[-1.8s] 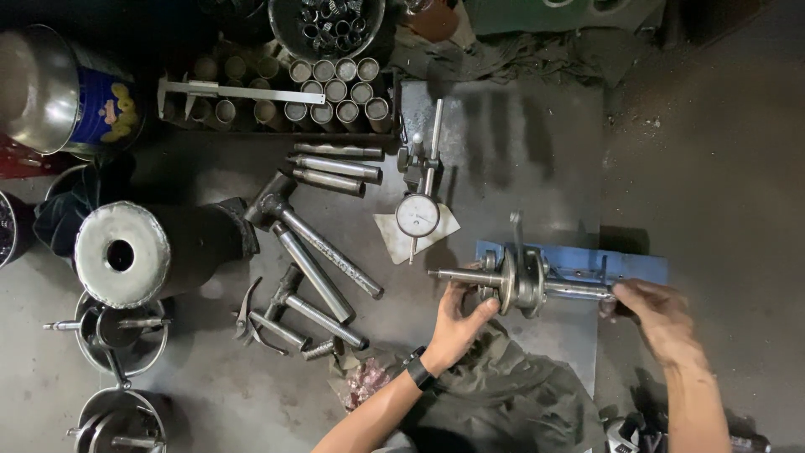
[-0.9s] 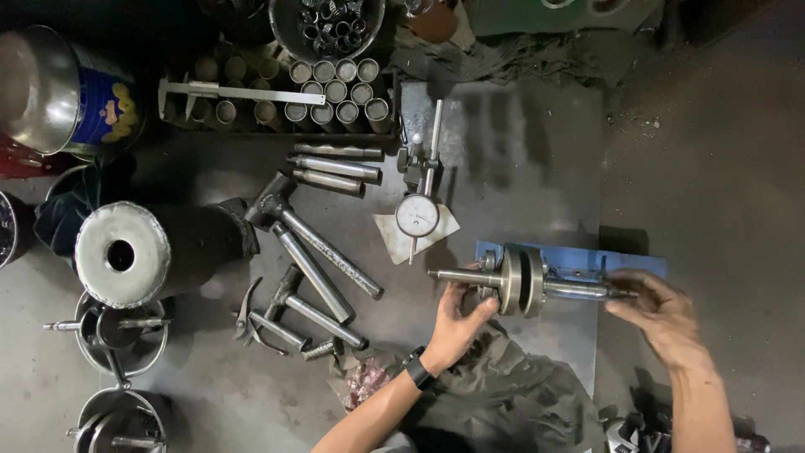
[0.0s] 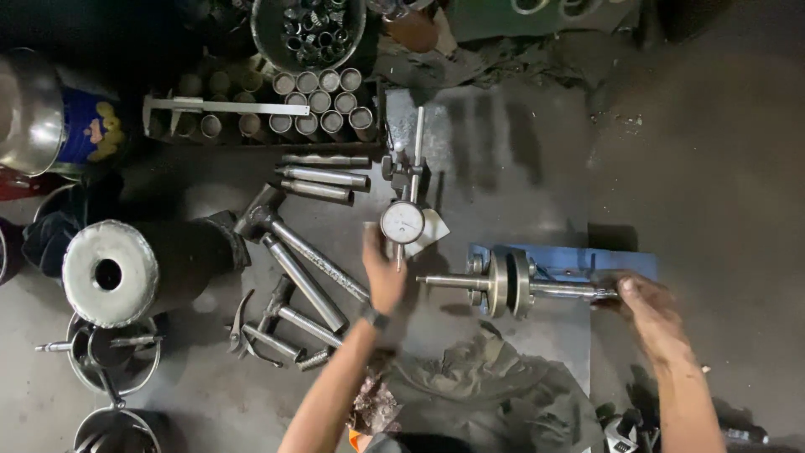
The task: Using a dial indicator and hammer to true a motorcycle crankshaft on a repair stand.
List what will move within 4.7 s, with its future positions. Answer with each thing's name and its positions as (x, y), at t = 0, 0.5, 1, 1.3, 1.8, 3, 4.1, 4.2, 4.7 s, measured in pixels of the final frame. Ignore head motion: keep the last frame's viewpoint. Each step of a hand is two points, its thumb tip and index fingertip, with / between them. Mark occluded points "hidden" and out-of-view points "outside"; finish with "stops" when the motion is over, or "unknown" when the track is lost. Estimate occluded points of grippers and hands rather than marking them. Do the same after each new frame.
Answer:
steel crankshaft with connecting rod: (508, 284) (511, 292) (514, 300) stops
dial indicator on magnetic stand: (405, 206) (407, 210) (439, 208) (468, 210) (464, 214) (460, 215) stops
left hand: (409, 248)/(388, 220) (409, 199)/(398, 152) (427, 194)/(421, 148) (456, 200)/(438, 145) (448, 201)/(440, 148) (443, 204)/(431, 151) stops
right hand: (620, 280)/(605, 281) (606, 309)/(605, 292) (623, 296)/(610, 314) (613, 311)/(607, 297) (615, 311)/(606, 310) (614, 304)/(607, 308) (612, 308)/(606, 289) (621, 301)/(611, 292) (615, 309)/(610, 298)

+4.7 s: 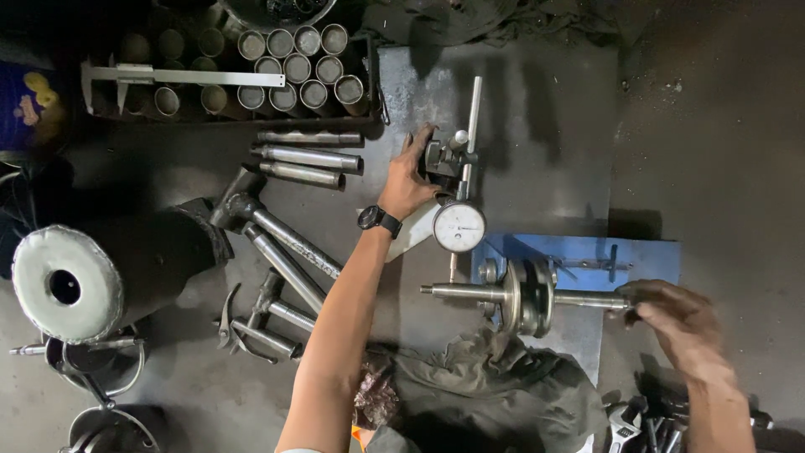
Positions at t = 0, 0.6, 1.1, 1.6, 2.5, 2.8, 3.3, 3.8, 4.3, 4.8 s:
steel crankshaft with connecting rod: (527, 296) (527, 297) (525, 294) (527, 292) (524, 286) (525, 291) (523, 292) (527, 296) outside outside
left hand: (445, 186)/(432, 123) (443, 187)/(431, 125) (439, 287)/(434, 263) (497, 326)/(475, 273) (463, 314)/(443, 278) (493, 327)/(477, 278) (497, 327)/(477, 276) (466, 301)/(467, 292) outside outside/(88, 441)
right hand: (636, 309)/(629, 295) (641, 306)/(626, 299) (635, 301)/(625, 298) (626, 312)/(628, 286) (626, 308)/(626, 288) (631, 301)/(629, 286) (625, 304)/(626, 287) (567, 285)/(563, 239) outside/(726, 342) (160, 359)/(140, 300)

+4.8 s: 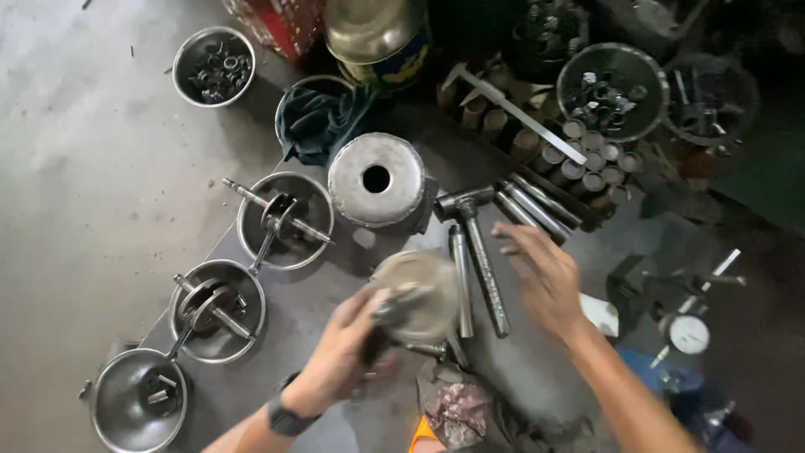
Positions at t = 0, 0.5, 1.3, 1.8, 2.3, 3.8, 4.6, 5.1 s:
steel crankshaft with connecting rod: (413, 299) (336, 275) (349, 252) (339, 307) (387, 341) (678, 415) (654, 414) (648, 414)
large steel-handled hammer: (479, 249) (502, 246) (434, 217) (503, 243) (493, 255) stops
left hand: (382, 298)/(409, 294) (313, 280)/(325, 283) (329, 252)/(345, 255) (319, 309)/(337, 311) (368, 347)/(388, 357) (616, 385)/(613, 380) (649, 423)/(633, 377) (652, 423)/(634, 377)
right hand: (504, 279)/(504, 233) (494, 261)/(501, 261) (386, 240)/(390, 214) (480, 256)/(485, 253) (507, 249)/(507, 222) outside/(726, 438) outside outside

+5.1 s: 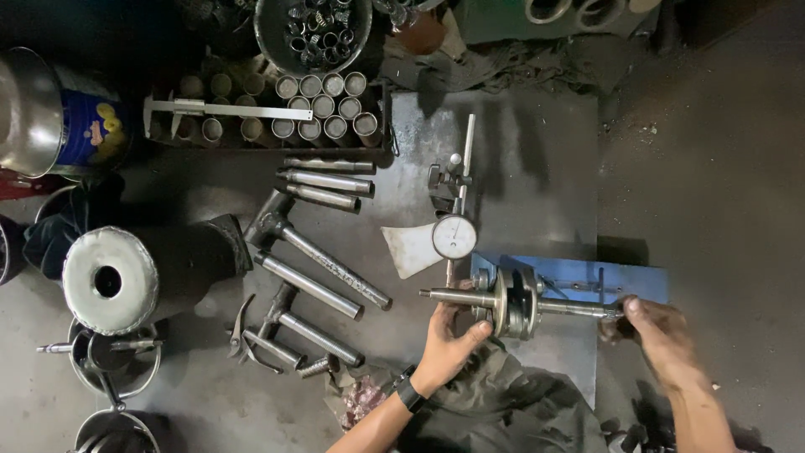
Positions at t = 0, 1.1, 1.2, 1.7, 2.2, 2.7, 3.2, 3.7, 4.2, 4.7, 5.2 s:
steel crankshaft with connecting rod: (514, 303) (513, 301) (514, 301) (513, 302) (517, 308) (518, 307) (518, 309) (518, 308) (517, 306) (518, 304) (589, 360)
left hand: (488, 327)/(471, 285) (485, 325)/(470, 285) (471, 319)/(463, 285) (440, 213)/(430, 160) (451, 205)/(438, 157) (452, 206)/(435, 154) (451, 203)/(434, 155) (452, 205)/(437, 155) (440, 218)/(422, 163) (462, 313)/(463, 302) (513, 334)/(539, 327)
right hand: (623, 309)/(613, 320) (621, 313)/(615, 320) (615, 317)/(616, 316) (622, 314)/(614, 296) (638, 306)/(617, 309) (612, 327)/(609, 306) (632, 307)/(614, 304) (633, 307)/(608, 306) (628, 310)/(611, 309) (614, 320)/(615, 312) (600, 448)/(675, 369)

